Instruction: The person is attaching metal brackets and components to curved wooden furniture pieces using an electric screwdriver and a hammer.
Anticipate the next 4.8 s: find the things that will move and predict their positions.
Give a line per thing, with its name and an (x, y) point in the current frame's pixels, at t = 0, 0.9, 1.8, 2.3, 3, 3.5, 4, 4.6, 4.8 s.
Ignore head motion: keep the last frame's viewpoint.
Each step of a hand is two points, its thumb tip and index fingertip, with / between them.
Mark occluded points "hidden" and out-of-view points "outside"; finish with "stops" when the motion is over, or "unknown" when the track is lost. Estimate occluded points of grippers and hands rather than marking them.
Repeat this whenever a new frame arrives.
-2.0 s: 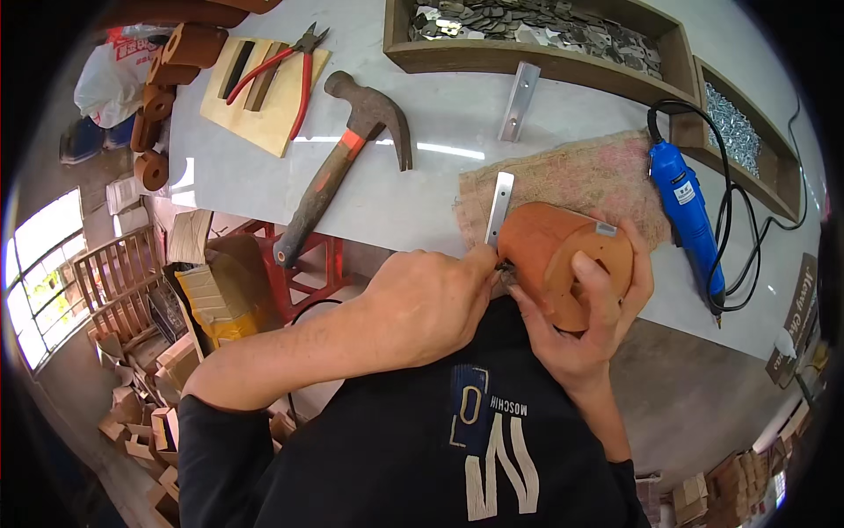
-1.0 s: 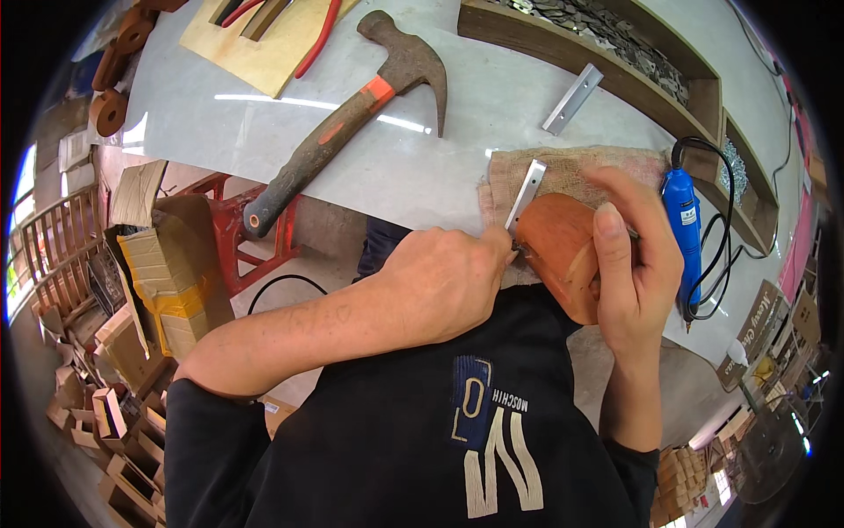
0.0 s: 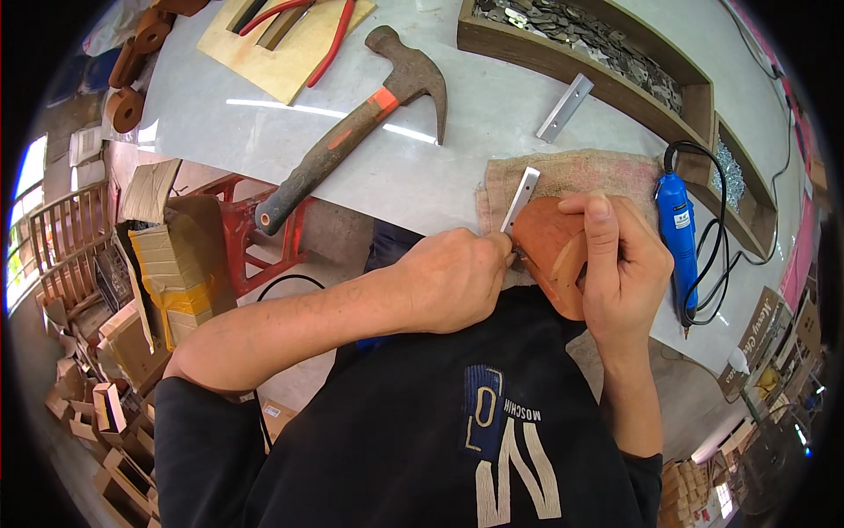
blue utility knife: (369, 342) (373, 340) (376, 317) hidden hidden (375, 321) (497, 276) (353, 299) (352, 297)
left hand: (501, 262)/(484, 262) (504, 262)/(486, 263) (511, 255)/(490, 262) (504, 260)/(484, 258) (493, 265)/(479, 256) (507, 262)/(488, 261) (482, 269)/(474, 260) (479, 287)/(476, 275) (482, 286)/(477, 275)

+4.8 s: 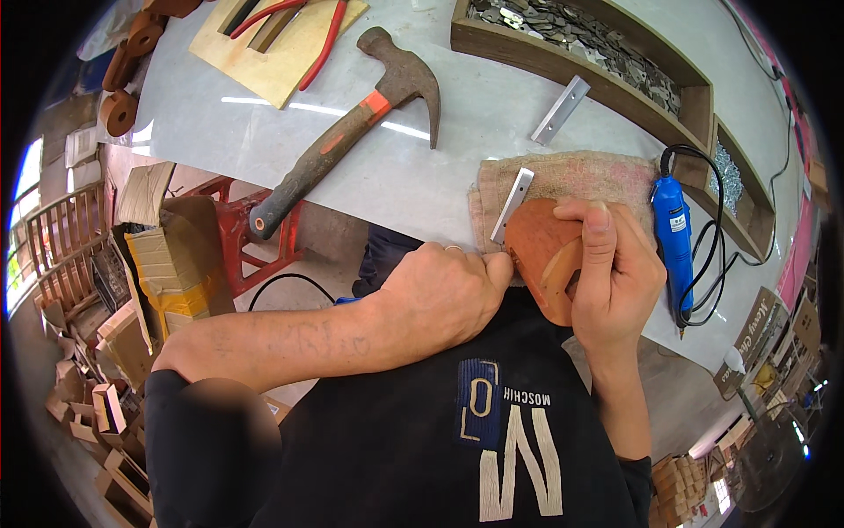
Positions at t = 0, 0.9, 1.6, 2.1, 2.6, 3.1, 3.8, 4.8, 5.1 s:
orange-brown wooden cylinder: (543, 253) (544, 254) (546, 251) (546, 253) (556, 258) (574, 253) (590, 240) stops
metal channel bracket: (561, 110) (561, 110) (561, 110) (561, 110) (561, 110) (561, 110) (561, 110) (691, 229) (692, 231)
blue utility knife: (347, 301) (501, 251) (415, 296) (356, 326) (187, 182) (195, 141) (174, 89) stops
left hand: (476, 289)/(471, 278) (495, 265)/(473, 265) (491, 265)/(471, 260) (497, 263)/(473, 265) (273, 80)/(274, 63) (261, 52)/(245, 22) (181, 93)/(175, 97) (173, 80)/(185, 84) (176, 96)/(182, 86)
right hand: (589, 201)/(572, 208) (596, 194)/(575, 208) (593, 196)/(574, 208) (597, 195)/(574, 207) (536, 275)/(594, 208) (600, 235)/(598, 188) (586, 119)/(595, 128) (692, 235)/(700, 201) (691, 225)/(707, 193)

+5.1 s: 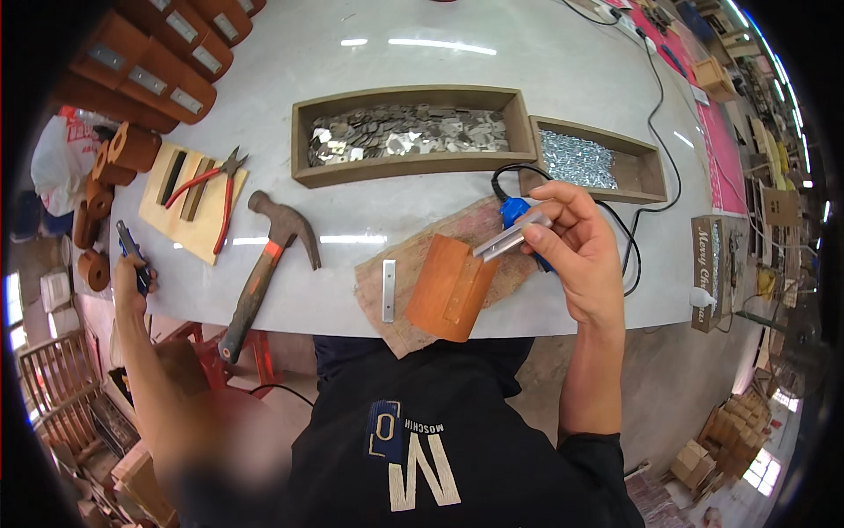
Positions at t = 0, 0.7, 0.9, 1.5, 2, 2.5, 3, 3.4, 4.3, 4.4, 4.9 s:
orange-brown wooden cylinder: (451, 288) (451, 288) (451, 288) (457, 284) (455, 289) (353, 285) (459, 288) (466, 289) (463, 293) stops
metal channel bracket: (512, 236) (483, 219) (495, 223) (462, 271) (454, 285) (339, 304) (461, 279) stops
flat metal strip with holes: (389, 290) (389, 290) hidden hidden hidden hidden (519, 239) (508, 209) (509, 217) (500, 215) (490, 215)
left hand: (138, 258)/(140, 248) (216, 246)/(190, 212) (435, 297)/(418, 225) (466, 281)/(451, 220) (456, 278)/(436, 226) (350, 302)/(296, 221) (458, 282)/(451, 227) (453, 266)/(463, 226) (452, 333)/(474, 238) (453, 333)/(473, 238) (454, 339)/(463, 228)
right hand: (526, 227)/(532, 191) (499, 194)/(503, 179) (502, 197)/(503, 180) (471, 249)/(472, 231) (504, 215)/(487, 208) (387, 291)/(385, 250) (511, 238)/(508, 199) (506, 210)/(505, 161) (508, 199)/(505, 177) (499, 195)/(496, 176) (484, 195)/(481, 179)

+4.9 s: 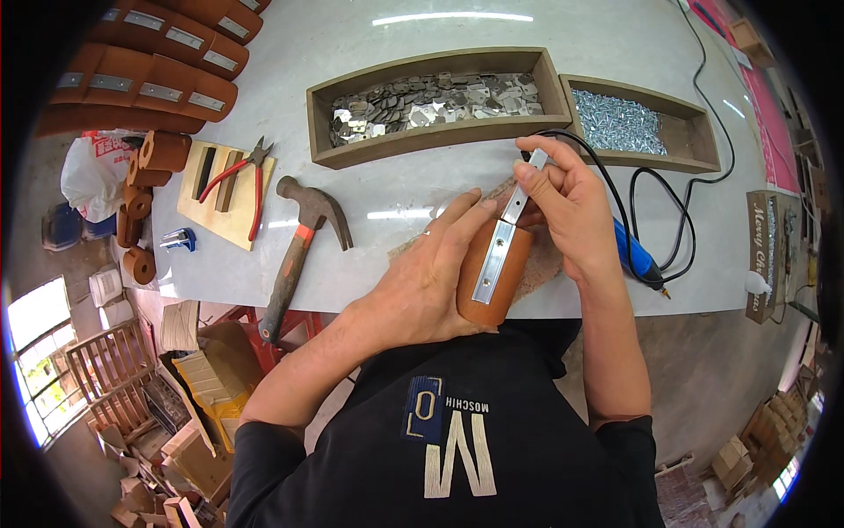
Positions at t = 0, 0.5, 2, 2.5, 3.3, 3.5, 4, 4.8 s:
orange-brown wooden cylinder: (494, 272) (494, 272) (503, 266) (472, 308) (479, 295) stops
metal channel bracket: (493, 263) (493, 263) (506, 257) (475, 311) (481, 294) (483, 298) stops
flat metal strip with holes: (524, 186) (519, 185) (527, 183) (596, 195) (529, 290) stops
left hand: (491, 320)/(492, 200) (493, 325)/(491, 200) (502, 268)/(483, 196) (471, 316)/(491, 233) (483, 334)/(479, 240) (482, 336)/(479, 245) stops
right hand: (516, 164)/(514, 147) (509, 164)/(506, 148) (521, 164)/(515, 135) (578, 208)/(598, 161) (522, 291)/(516, 282) (517, 294)/(509, 285) (519, 291)/(511, 281) (509, 295)/(508, 280)

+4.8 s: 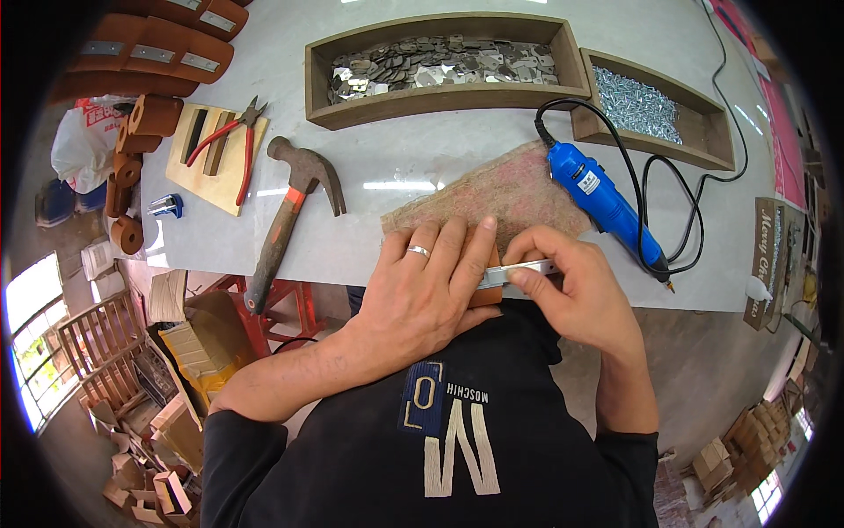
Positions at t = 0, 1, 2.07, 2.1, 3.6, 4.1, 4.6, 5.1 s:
orange-brown wooden cylinder: (484, 277) (463, 265) (466, 270) (466, 270) (468, 265) (476, 263) stops
metal channel bracket: (489, 277) (464, 278) (470, 287) (469, 287) (479, 284) (485, 280) (493, 279) (492, 281)
flat metal strip with holes: (527, 269) (511, 268) (520, 276) (519, 275) (521, 276) (513, 274) (525, 271) (615, 252)
left hand: (482, 314)/(485, 220) (461, 311)/(450, 224) (471, 317)/(460, 239) (471, 315)/(459, 238) (469, 296)/(429, 209) (475, 300)/(451, 219) (465, 277)/(458, 229) (459, 277)/(455, 234)
right hand: (513, 274)/(513, 257) (528, 253)/(529, 276) (536, 274)/(540, 275) (534, 272)/(539, 274) (530, 259)/(543, 288) (528, 263)/(540, 287) (529, 263)/(537, 287) (630, 245)/(633, 273)

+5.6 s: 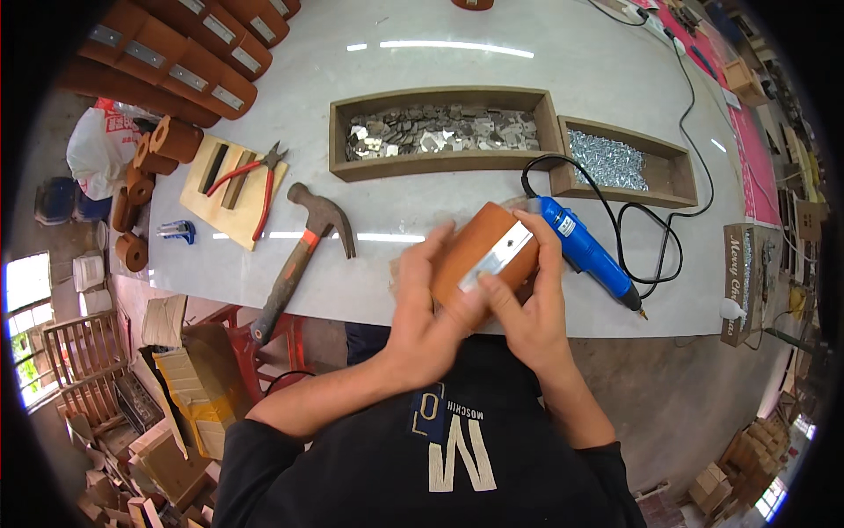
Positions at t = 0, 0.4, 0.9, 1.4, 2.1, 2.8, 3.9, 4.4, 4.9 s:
orange-brown wooden cylinder: (485, 259) (481, 284) (482, 284) (484, 284) (485, 288) (493, 293) (425, 293) (439, 254) (438, 249)
metal channel bracket: (496, 257) (479, 275) (483, 274) (488, 275) (487, 278) (487, 288) (414, 284) (430, 248) (427, 243)
flat metal strip with holes: (555, 252) (519, 214) stops
left hand: (476, 300)/(439, 229) (477, 338)/(471, 221) (480, 329)/(476, 223) (489, 322)/(485, 224) (484, 327)/(491, 227) (487, 336)/(504, 243) (431, 346)/(412, 244) (444, 301)/(429, 206) (444, 299)/(424, 204)
right hand: (489, 282)/(522, 215) (477, 289)/(485, 231) (502, 256)/(496, 230) (510, 245)/(492, 232) (512, 250)/(505, 230) (513, 262)/(519, 243) (462, 286)/(463, 249) (451, 296)/(459, 255) (468, 294)/(477, 265)

